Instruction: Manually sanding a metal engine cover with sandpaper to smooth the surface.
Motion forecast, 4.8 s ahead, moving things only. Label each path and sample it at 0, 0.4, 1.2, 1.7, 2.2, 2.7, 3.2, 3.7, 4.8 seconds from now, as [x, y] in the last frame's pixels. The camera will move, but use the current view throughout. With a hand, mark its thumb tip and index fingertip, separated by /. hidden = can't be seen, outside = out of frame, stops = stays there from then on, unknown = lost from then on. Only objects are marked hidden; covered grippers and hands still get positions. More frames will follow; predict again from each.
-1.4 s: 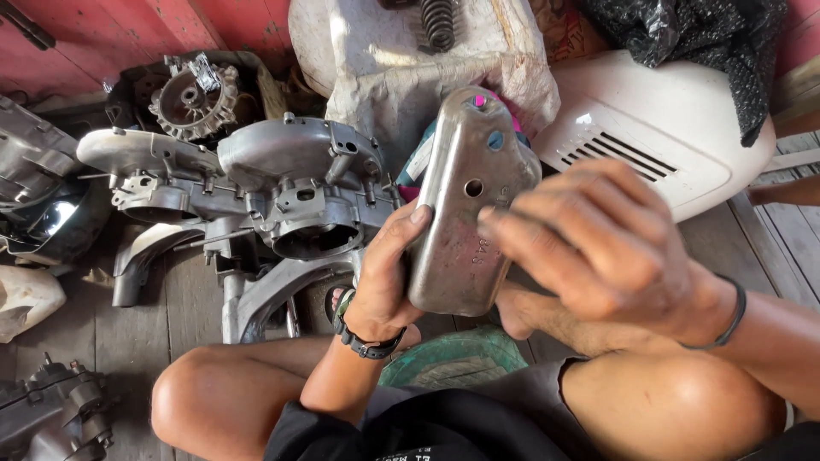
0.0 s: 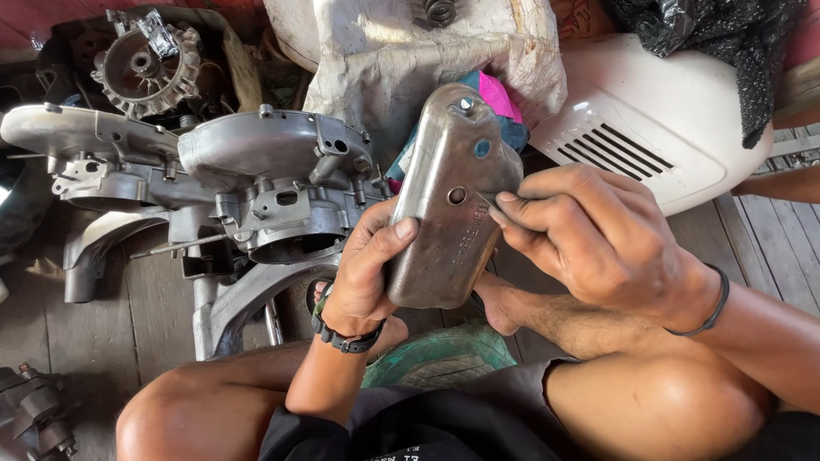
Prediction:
silver metal engine cover: [451, 205] [455, 202] [456, 199] [451, 202] [454, 198] [466, 205] [463, 207] [460, 210] [474, 211]
thin dark sandpaper strip: [488, 199] [473, 224] [541, 194] [536, 188] [488, 193] [490, 166] [471, 192] [460, 200] [496, 164]
left hand: [406, 230]/[436, 202] [411, 232]/[439, 208] [411, 225]/[444, 201] [409, 232]/[447, 202] [435, 263]/[450, 204] [446, 269]/[463, 212] [447, 271]/[464, 208] [456, 270]/[471, 215] [462, 275]/[478, 221]
right hand: [499, 216]/[519, 211] [489, 227]/[513, 231] [500, 209]/[501, 198] [503, 205]/[510, 195] [498, 200]/[507, 188] [508, 162]/[518, 169] [488, 178]/[497, 179] [476, 183]/[497, 188] [488, 167]/[507, 151]

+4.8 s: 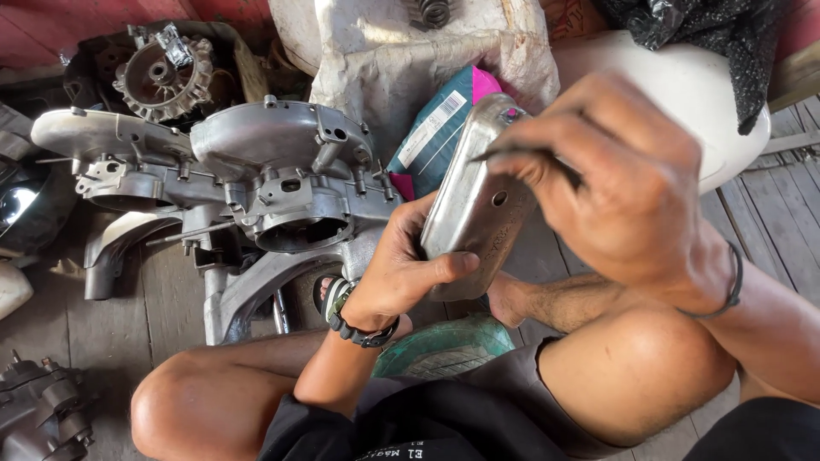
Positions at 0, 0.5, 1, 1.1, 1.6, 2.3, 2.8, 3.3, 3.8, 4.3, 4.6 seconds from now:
thin dark sandpaper strip: [497, 154] [484, 157] [526, 151] [536, 142] [530, 148] [491, 155] [486, 155] [488, 159] [493, 157] [492, 170] [486, 165]
right hand: [490, 157]/[508, 140] [497, 155]/[493, 144] [521, 159]/[524, 163] [520, 161]/[519, 172] [510, 163]/[514, 171] [500, 154]/[524, 155] [498, 160]/[513, 157] [506, 160]/[511, 161] [511, 154]/[525, 151] [510, 163]/[515, 156] [498, 165]/[505, 156]

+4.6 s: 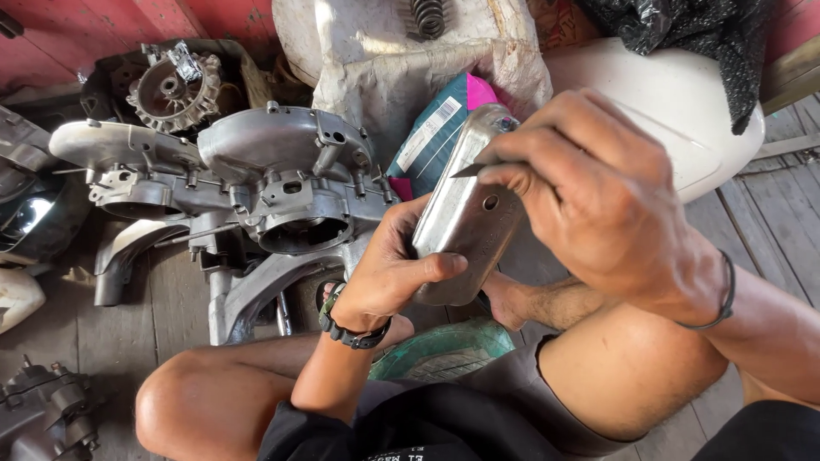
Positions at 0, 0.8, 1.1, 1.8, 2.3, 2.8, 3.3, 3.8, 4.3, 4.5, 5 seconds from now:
silver metal engine cover: [469, 207] [465, 212] [464, 213] [467, 214] [473, 212] [467, 210] [467, 208] [457, 203] stops
thin dark sandpaper strip: [471, 169] [463, 186] [453, 188] [479, 178] [484, 164] [474, 155] [484, 154] [490, 158] [486, 170] [493, 155] [497, 158]
left hand: [455, 267]/[473, 210] [453, 266]/[470, 214] [455, 269]/[472, 209] [455, 272]/[472, 217] [457, 274]/[474, 214] [452, 271]/[470, 210] [446, 270]/[463, 211] [438, 266]/[452, 206] stops
right hand: [483, 169]/[488, 161] [475, 181]/[478, 165] [474, 176]/[478, 165] [476, 185]/[482, 171] [483, 175]/[485, 161] [481, 164]/[483, 151] [487, 167]/[489, 155] [484, 166]/[494, 156] [492, 175]/[497, 161] [491, 170]/[499, 157] [485, 169]/[493, 158]

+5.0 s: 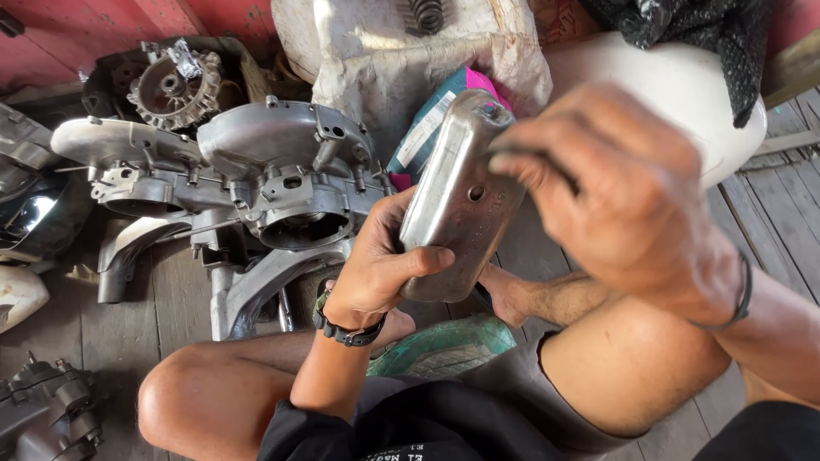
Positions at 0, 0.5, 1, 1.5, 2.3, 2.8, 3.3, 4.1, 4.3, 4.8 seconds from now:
silver metal engine cover: [461, 197] [463, 199] [463, 199] [460, 197] [460, 200] [454, 193] [457, 194] [397, 151] [398, 146] [462, 175]
thin dark sandpaper strip: [505, 151] [499, 156] [501, 152] [495, 149] [480, 174] [459, 170] [462, 166] [456, 106] [457, 102] [480, 91]
left hand: [443, 262]/[457, 205] [442, 262]/[460, 206] [443, 261]/[459, 206] [436, 261]/[454, 200] [439, 262]/[459, 205] [441, 251]/[455, 195] [447, 248]/[458, 190] [377, 195]/[391, 159] [385, 199]/[400, 164] [353, 224]/[402, 192]
right hand: [492, 162]/[501, 152] [489, 165]/[499, 151] [489, 164]/[497, 148] [503, 152]/[511, 145] [492, 168]/[497, 156] [484, 174]/[487, 168] [480, 175]/[496, 186] [463, 116]/[460, 111] [457, 109]/[459, 100] [470, 96]/[487, 80]

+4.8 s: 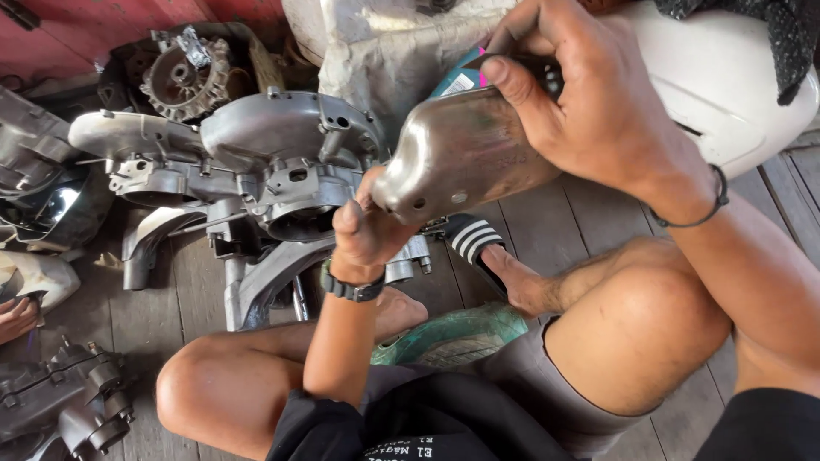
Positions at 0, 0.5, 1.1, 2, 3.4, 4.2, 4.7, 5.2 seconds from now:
silver metal engine cover: [474, 154] [456, 127] [408, 109] [404, 110] [392, 110] [385, 106] stops
thin dark sandpaper strip: [493, 60] [485, 101] [476, 143] [429, 201] [433, 191] [417, 202] [423, 190] [431, 176]
left hand: [360, 207]/[411, 171] [416, 179]/[420, 162] [365, 165]/[377, 139] [364, 172]/[371, 141] [363, 181]/[373, 153] [358, 180]/[372, 153] [350, 176]/[368, 132] [352, 173]/[365, 133]

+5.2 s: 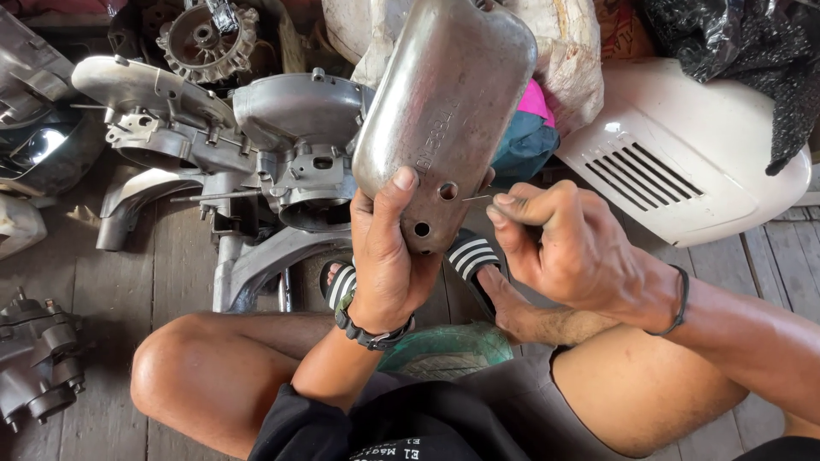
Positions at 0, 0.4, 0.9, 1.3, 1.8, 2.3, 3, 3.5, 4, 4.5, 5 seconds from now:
silver metal engine cover: [445, 117] [443, 118] [453, 118] [461, 121] [458, 123] [439, 118] [437, 120] [436, 122] [437, 124] [441, 124] [442, 129]
thin dark sandpaper strip: [480, 197] [472, 212] [479, 206] [476, 221] [468, 226] [452, 221] [448, 222] [450, 212] [450, 214] [463, 214] [460, 244]
left hand: [406, 181]/[417, 141] [405, 185]/[416, 145] [410, 186]/[420, 151] [413, 189]/[422, 157] [413, 189]/[423, 153] [401, 188]/[413, 144] [399, 188]/[412, 141] [399, 189]/[409, 138] [404, 191]/[412, 139] [405, 191]/[408, 151] [399, 190]/[417, 142]
right hand: [487, 217]/[514, 222] [493, 218]/[516, 214] [491, 218]/[519, 220] [495, 224]/[524, 235] [486, 231]/[512, 234] [468, 233]/[489, 229] [457, 246]/[486, 241] [458, 247]/[487, 241] [459, 258]/[482, 244] [473, 231]/[501, 237] [480, 242]/[507, 252]

